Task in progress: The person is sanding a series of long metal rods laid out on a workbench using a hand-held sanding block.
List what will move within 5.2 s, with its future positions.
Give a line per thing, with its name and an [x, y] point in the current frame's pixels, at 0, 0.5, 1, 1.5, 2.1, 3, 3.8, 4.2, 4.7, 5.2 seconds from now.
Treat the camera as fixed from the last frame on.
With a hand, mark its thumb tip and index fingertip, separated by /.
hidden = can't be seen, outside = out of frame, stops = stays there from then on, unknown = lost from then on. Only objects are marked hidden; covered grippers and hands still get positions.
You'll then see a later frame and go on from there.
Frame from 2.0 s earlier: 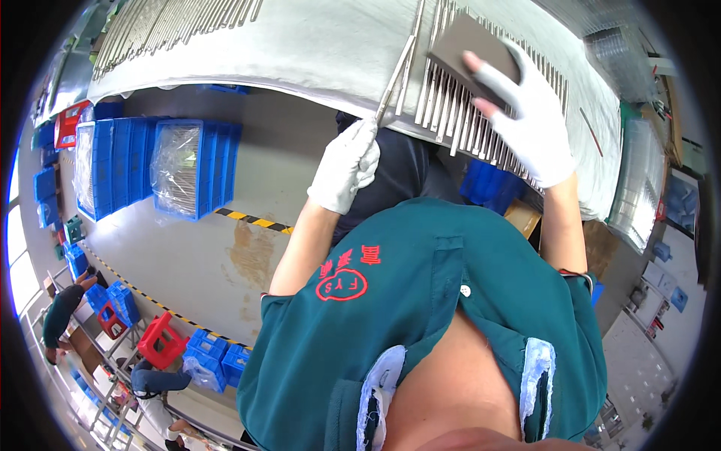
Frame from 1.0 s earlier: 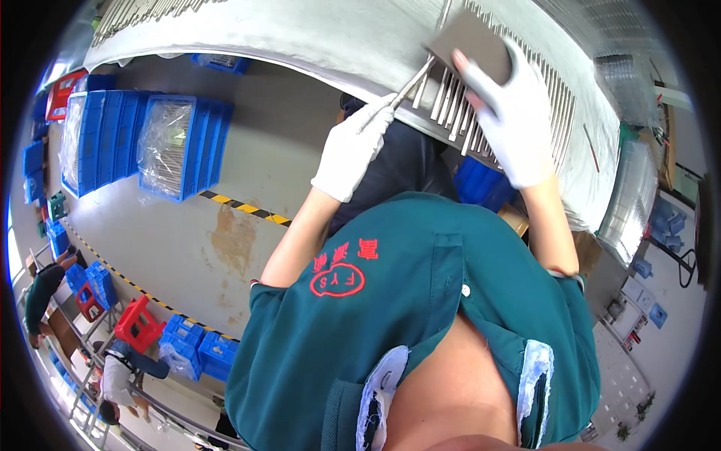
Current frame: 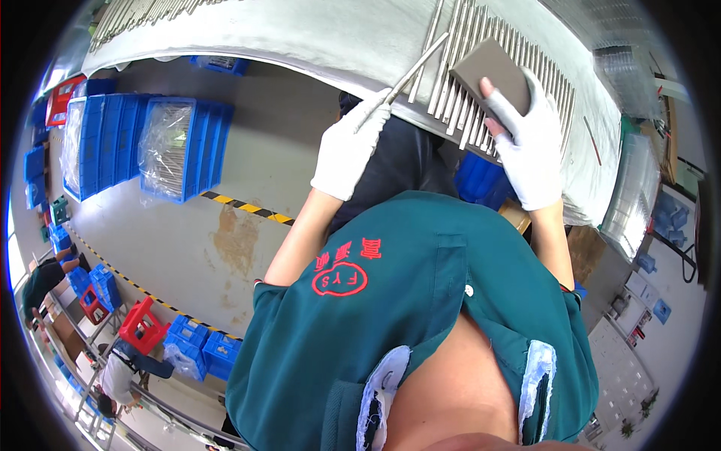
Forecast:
brown sanding block: [491, 79] [498, 83] [498, 83] [493, 76] [449, 29] [460, 54] [456, 37] [532, 89] [486, 84] [590, 94]
long metal rod: [412, 71] [413, 73] [414, 76] [412, 75] [410, 81] [410, 87] [415, 87] [421, 87] [410, 91] [322, 22]
left hand: [382, 114]/[382, 98] [379, 113]/[385, 119] [378, 118]/[380, 116] [381, 114]/[384, 112] [382, 116]/[380, 110] [382, 121]/[382, 104] [383, 125]/[379, 101] [381, 125]/[379, 110] [379, 125]/[373, 107] [325, 83]/[329, 74]
right hand: [487, 115]/[476, 75] [494, 123]/[489, 84] [494, 122]/[489, 84] [488, 112]/[479, 72] [465, 87]/[439, 50] [471, 99]/[443, 58] [471, 85]/[446, 48] [520, 134]/[520, 92] [486, 115]/[463, 79] [569, 119]/[601, 97]

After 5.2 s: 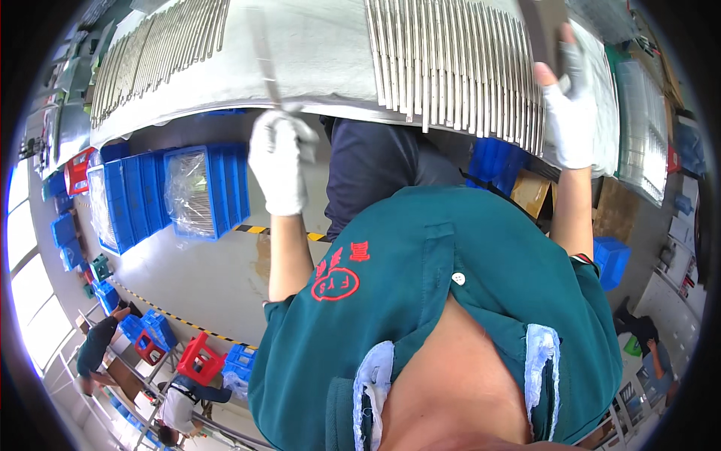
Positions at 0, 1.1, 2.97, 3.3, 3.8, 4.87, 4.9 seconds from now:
brown sanding block: [545, 29] [570, 65] [460, 93] [460, 99] [476, 97] [520, 84] [522, 80]
long metal rod: [266, 62] [355, 64] hidden hidden hidden hidden hidden
long metal rod: [426, 63] [426, 63] [454, 56] [458, 60] [441, 56] [463, 65] [463, 65]
left hand: [286, 112]/[290, 103] outside [462, 134]/[462, 156] [461, 138]/[462, 161] [444, 134]/[446, 157] [456, 131]/[458, 154] [456, 131]/[458, 154]
right hand: [533, 64]/[558, 28] [548, 84]/[578, 68] [496, 124]/[469, 93] [493, 135]/[463, 111] [481, 142]/[455, 120] [520, 126]/[507, 86] [521, 126]/[515, 82]

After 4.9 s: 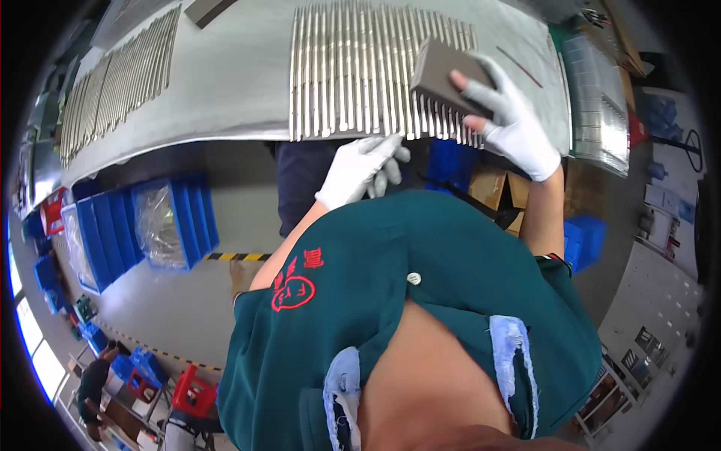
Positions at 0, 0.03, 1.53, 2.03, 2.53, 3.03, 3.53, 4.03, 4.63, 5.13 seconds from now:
brown sanding block: [453, 79] [454, 75] [448, 87] [466, 75] [524, 38] [535, 38] [500, 42] [486, 42] [515, 57] [486, 89]
left hand: [392, 137]/[399, 159] [392, 137]/[400, 159] [401, 141]/[405, 161] [402, 147]/[398, 166] [385, 143]/[404, 150] [372, 150]/[389, 156] [403, 147]/[414, 154] [249, 26]/[279, 16] [437, 162]/[431, 177] [451, 148]/[447, 160]
right hand: [459, 121]/[439, 83] [459, 121]/[446, 78] [463, 124]/[443, 91] [480, 118]/[467, 78] [546, 62]/[522, 41] [558, 46]/[539, 25] [529, 36]/[501, 16] [523, 36]/[480, 19] [522, 69]/[516, 41] [491, 128]/[494, 88]

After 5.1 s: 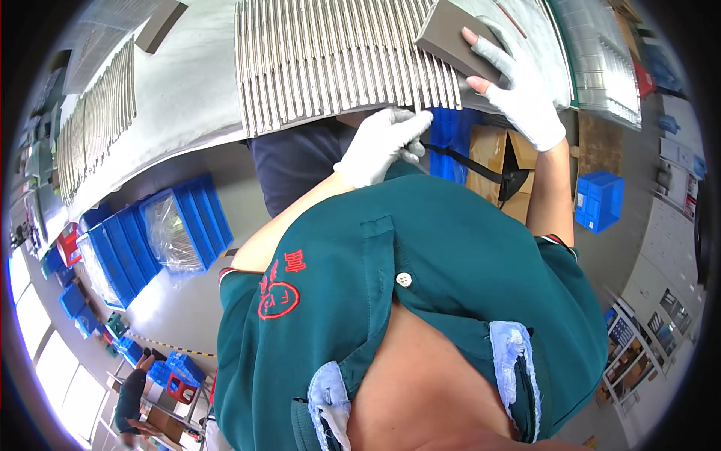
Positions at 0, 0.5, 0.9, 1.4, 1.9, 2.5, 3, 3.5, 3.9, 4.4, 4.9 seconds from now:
brown sanding block: [460, 42] [437, 78] [484, 69] [416, 86] [505, 38] [442, 79] [519, 37] [557, 34] [514, 35] [483, 63] [440, 79]
long metal rod: hidden hidden hidden hidden hidden hidden hidden hidden [439, 46] [439, 47] [426, 31]
left hand: [428, 113]/[428, 126] [432, 123]/[439, 142] [431, 125]/[434, 142] [433, 126]/[433, 142] [432, 118]/[434, 136] [428, 121]/[440, 139] [420, 111]/[443, 130] [427, 118]/[442, 124] [447, 106]/[448, 114] [448, 112]/[460, 126] [444, 113]/[458, 132]
right hand: [473, 85]/[468, 39] [465, 114]/[435, 87] [490, 107]/[452, 75] [473, 120]/[429, 98] [514, 86]/[513, 43] [461, 119]/[433, 91] [526, 78]/[536, 30] [567, 59]/[556, 26] [517, 68]/[527, 23] [493, 100]/[476, 64] [491, 122]/[459, 93]

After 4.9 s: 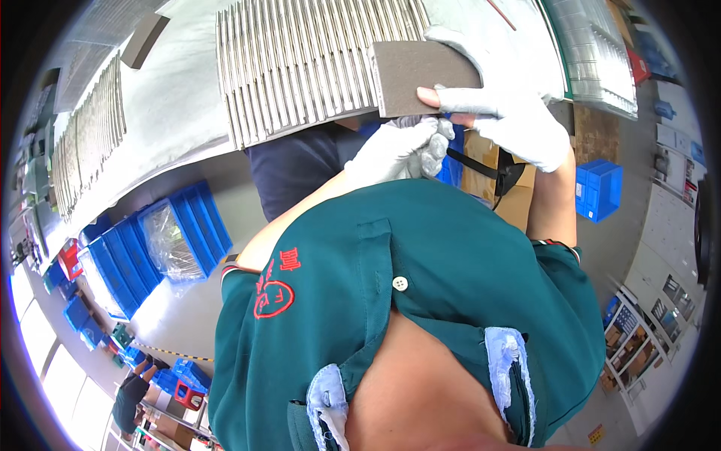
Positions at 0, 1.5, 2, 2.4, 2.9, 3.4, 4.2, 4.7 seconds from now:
brown sanding block: [426, 78] [514, 58] [424, 92] [476, 62] [465, 85] [513, 32] outside outside
long metal rod: [410, 29] [420, 59] [418, 43] [421, 59] [418, 52] [420, 58] [418, 38] hidden
left hand: [432, 113]/[448, 132] [428, 120]/[451, 133] [429, 122]/[446, 133] [435, 121]/[449, 135] [438, 122]/[446, 137] [444, 137]/[454, 138] [398, 129]/[420, 128] [270, 127]/[233, 81]
right hand: [481, 120]/[447, 92] [521, 104]/[523, 59] [473, 132]/[445, 109] [494, 107]/[477, 69] [494, 126]/[462, 91] [540, 44]/[504, 19] [462, 9]/outside [448, 8]/outside

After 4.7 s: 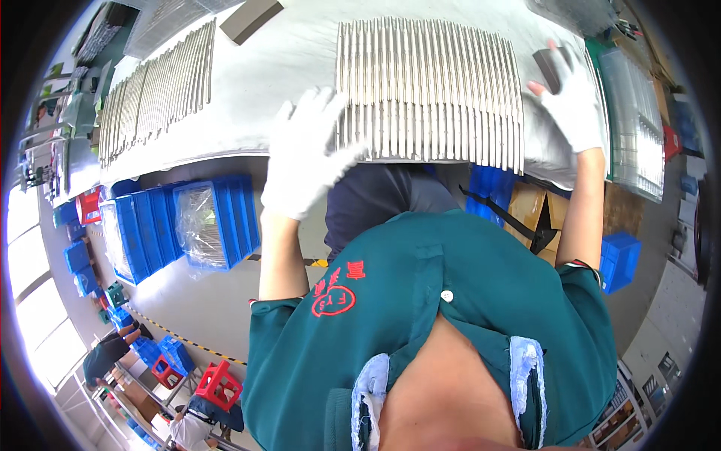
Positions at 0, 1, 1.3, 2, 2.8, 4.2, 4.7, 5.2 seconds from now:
brown sanding block: [552, 68] [538, 43] [577, 47] [567, 39] [563, 37] [384, 45] [420, 40] [414, 58]
small bunch of metal rods: [350, 88] [352, 80] [340, 80] [333, 84] [329, 86] [314, 91] stops
left hand: [370, 150]/[343, 94] [391, 190]/[380, 109] [370, 191]/[353, 112] [361, 194]/[342, 121] [361, 191]/[344, 118] [381, 147]/[387, 112] [381, 145]/[391, 108] [380, 147]/[389, 107]
right hand: [531, 81]/[547, 42] [527, 57]/[555, 32] [570, 48]/[582, 44] [556, 43]/[578, 40] [548, 43]/[572, 35] [424, 70]/[390, 46] [429, 68]/[399, 42] [433, 87]/[401, 61]

